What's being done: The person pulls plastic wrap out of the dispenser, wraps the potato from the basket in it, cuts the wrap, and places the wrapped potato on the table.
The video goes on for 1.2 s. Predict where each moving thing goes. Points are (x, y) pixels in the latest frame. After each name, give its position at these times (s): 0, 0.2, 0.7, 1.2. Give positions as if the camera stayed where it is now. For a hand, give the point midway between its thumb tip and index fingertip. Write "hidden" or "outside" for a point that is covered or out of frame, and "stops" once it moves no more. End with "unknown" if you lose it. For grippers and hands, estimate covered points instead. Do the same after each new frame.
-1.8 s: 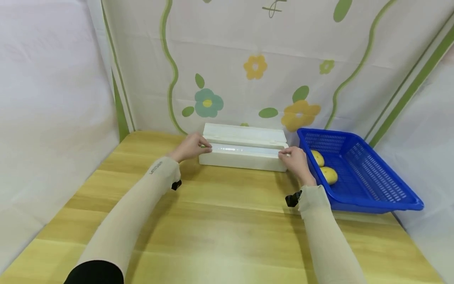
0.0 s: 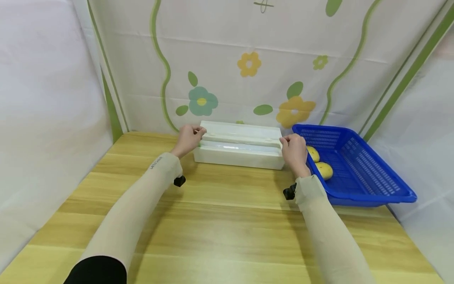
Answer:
clear plastic wrap sheet: (243, 142) (244, 140) (244, 137) (246, 133)
left hand: (205, 131) (206, 128) (203, 118) (204, 109)
right hand: (283, 138) (286, 135) (291, 127) (300, 115)

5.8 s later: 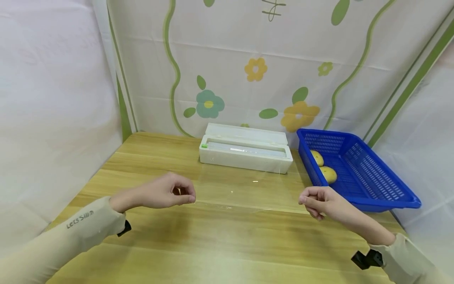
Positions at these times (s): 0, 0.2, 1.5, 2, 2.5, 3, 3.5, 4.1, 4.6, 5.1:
clear plastic wrap sheet: (247, 183) (247, 183) (250, 172) (249, 173) (245, 183) (243, 185) (242, 189) stops
left hand: (191, 203) (192, 204) (191, 185) (192, 185) (195, 212) (193, 213) (194, 215) (192, 215) stops
right hand: (304, 204) (304, 206) (319, 196) (312, 197) (294, 206) (290, 220) (288, 228) (285, 229) (284, 230) (296, 206)

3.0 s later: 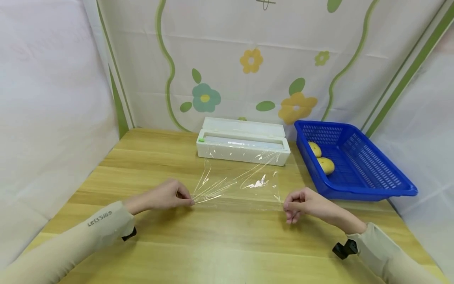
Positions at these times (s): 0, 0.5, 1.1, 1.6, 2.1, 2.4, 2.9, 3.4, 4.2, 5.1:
right hand: (287, 212) (286, 220) (283, 221) (282, 222) (293, 199) (329, 162) (342, 148) (334, 150) (325, 149) (326, 164)

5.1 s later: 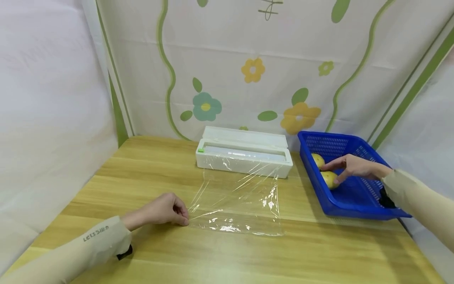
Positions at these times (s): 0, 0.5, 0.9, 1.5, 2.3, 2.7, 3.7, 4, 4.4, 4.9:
yellow potato: (329, 180) (329, 180) (329, 178) (332, 164) (341, 151) (338, 154) (286, 168) (249, 185) (236, 194) (233, 206)
right hand: (330, 176) (329, 179) (329, 179) (335, 164) (342, 152) (340, 154) (283, 170) (247, 187) (233, 198) (231, 208)

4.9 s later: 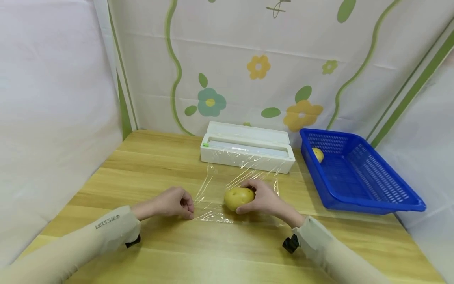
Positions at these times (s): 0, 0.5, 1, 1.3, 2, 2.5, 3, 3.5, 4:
left hand: (190, 217) (189, 217) (190, 217) (189, 218) (193, 214) (206, 220) (210, 222) (212, 208) (212, 207)
right hand: (237, 201) (233, 205) (239, 206) (238, 207) (249, 208) (255, 223) (251, 227) (254, 220) (253, 212)

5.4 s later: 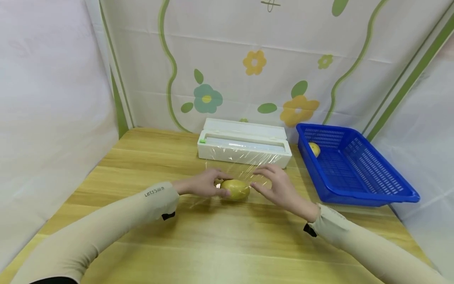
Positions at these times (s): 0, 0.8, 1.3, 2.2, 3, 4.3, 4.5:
clear plastic wrap sheet: (238, 174) (239, 170) (238, 166) (240, 163) (238, 159) stops
yellow potato: (234, 190) (233, 182) (233, 177) (237, 172) (234, 166) (235, 163) (235, 162)
left hand: (233, 189) (229, 177) (230, 168) (234, 174) (231, 164) stops
right hand: (251, 184) (239, 185) (238, 179) (239, 177) (240, 169) (240, 166) (240, 165)

